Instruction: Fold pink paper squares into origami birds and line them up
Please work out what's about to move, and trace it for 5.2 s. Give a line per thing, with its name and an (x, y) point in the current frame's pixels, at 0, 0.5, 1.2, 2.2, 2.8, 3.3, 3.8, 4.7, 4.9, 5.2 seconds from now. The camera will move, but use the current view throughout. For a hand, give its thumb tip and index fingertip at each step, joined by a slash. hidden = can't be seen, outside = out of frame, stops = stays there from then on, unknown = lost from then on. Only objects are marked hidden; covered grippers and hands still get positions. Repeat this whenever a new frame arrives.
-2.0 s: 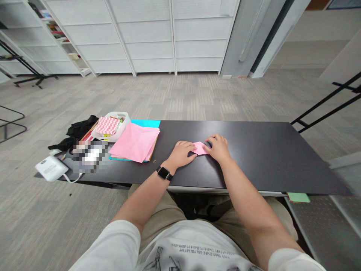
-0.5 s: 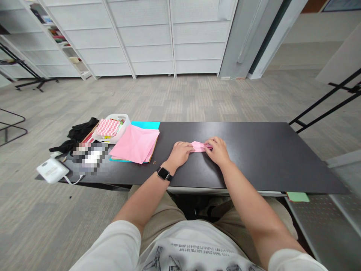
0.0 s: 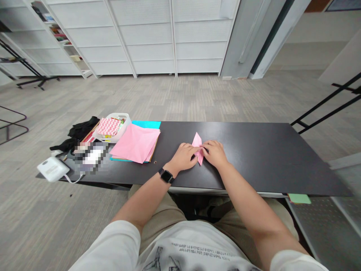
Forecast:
left hand: (197, 156)/(202, 151) (194, 154)/(198, 151) (192, 151)/(194, 151) (196, 153)/(198, 152) (194, 150)/(195, 151) (193, 148)/(195, 148) (194, 149)/(196, 147) (191, 146)/(193, 144) stops

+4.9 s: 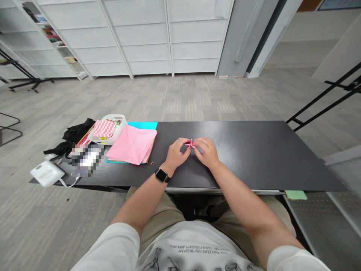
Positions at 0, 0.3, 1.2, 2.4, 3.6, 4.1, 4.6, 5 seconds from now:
pink origami bird: (191, 144) (191, 144) (192, 141) (192, 152) stops
left hand: (188, 147)/(190, 143) (189, 146)/(191, 143) (188, 144)/(184, 138) (189, 154)/(192, 150) (189, 152)/(191, 151) (191, 152)/(189, 153) (191, 152)/(189, 148) (190, 153)/(191, 151)
right hand: (194, 147)/(190, 146) (193, 147)/(190, 145) (196, 145)/(198, 134) (195, 155)/(192, 150) (195, 152)/(193, 152) (195, 152)/(197, 153) (196, 151)/(196, 144) (197, 151)/(196, 150)

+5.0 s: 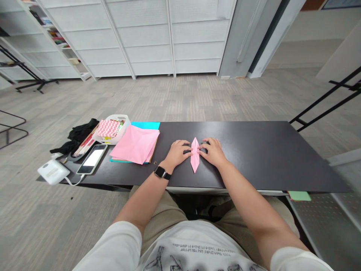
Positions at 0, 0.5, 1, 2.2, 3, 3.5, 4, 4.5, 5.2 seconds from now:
pink origami bird: (195, 153) (197, 146) (195, 140) (194, 144) (196, 143) (192, 136) (199, 137) (193, 139) (195, 151)
left hand: (192, 153)/(193, 151) (191, 147)/(196, 145) (193, 145)/(191, 143) (192, 145)/(193, 141) (193, 145)/(192, 144) (187, 143)/(188, 142) (187, 142)/(190, 141) (189, 143)/(189, 144) (191, 150)/(190, 150)
right hand: (199, 151)/(199, 149) (201, 145)/(197, 144) (198, 145)/(196, 143) (198, 144)/(197, 144) (199, 144)/(197, 145) (200, 142)/(197, 148) (201, 141)/(201, 142) (200, 144)/(198, 140) (198, 147)/(198, 148)

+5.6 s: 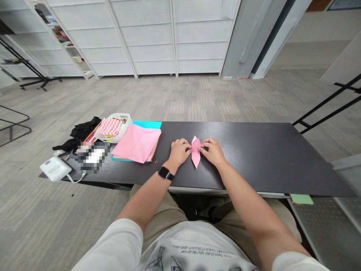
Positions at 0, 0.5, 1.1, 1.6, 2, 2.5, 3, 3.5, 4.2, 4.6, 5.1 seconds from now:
pink origami bird: (196, 151) (194, 149) (199, 146) (196, 150) (198, 153) (197, 153) (196, 151) (196, 150) (197, 148) (196, 150) (260, 126)
left hand: (192, 150)/(191, 150) (191, 147)/(190, 147) (193, 146)/(193, 143) (193, 148)/(194, 143) (196, 151)/(196, 145) (196, 150)/(195, 143) (195, 149)/(195, 144) (194, 149)/(195, 145) (193, 147)/(193, 147) (194, 148)/(194, 147) (189, 144)/(190, 142)
right hand: (199, 148)/(200, 149) (199, 147)/(200, 145) (204, 145)/(203, 145) (205, 142)/(202, 140) (209, 142)/(205, 138) (209, 142)/(207, 141) (206, 144)/(206, 142) (204, 143)/(204, 144) (199, 148)/(200, 146) (199, 151)/(199, 150) (262, 128)/(260, 130)

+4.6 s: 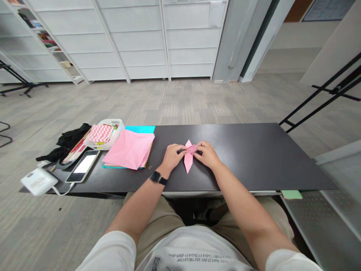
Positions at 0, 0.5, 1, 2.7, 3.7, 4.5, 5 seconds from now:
pink origami bird: (189, 153) (246, 127) (260, 126) hidden (261, 128) stops
pink paper square: (130, 149) (130, 149) (130, 149) (130, 149) (130, 149) (175, 140) (190, 144)
left hand: (187, 151)/(187, 150) (182, 147)/(183, 145) (182, 147)/(183, 146) (178, 147)/(182, 147) (134, 170)/(130, 159) (178, 158)/(177, 146) (187, 150)/(189, 144)
right hand: (192, 154)/(192, 153) (250, 129)/(248, 131) (265, 129)/(265, 129) unknown

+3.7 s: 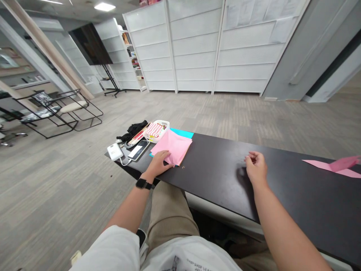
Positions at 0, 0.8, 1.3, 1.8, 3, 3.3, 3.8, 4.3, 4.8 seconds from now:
pink paper square: (172, 147) (213, 150) (226, 158) (225, 168) (225, 168) (225, 166) (222, 159) (224, 158) (226, 155)
left hand: (172, 165)/(171, 155) (212, 167)/(214, 156) (222, 163)/(225, 158) (222, 167)/(226, 159) (215, 181)/(218, 164) (216, 179)/(218, 162) (216, 174)/(217, 164) (210, 159)/(214, 158) (209, 159)/(212, 158)
right hand: (247, 157)/(250, 154) (251, 156)/(252, 153) (245, 159)/(243, 157) (230, 167)/(230, 163) (232, 168)/(231, 158) (245, 164)/(240, 158) (239, 167)/(233, 164) (244, 166)/(238, 161) (246, 163)/(242, 162)

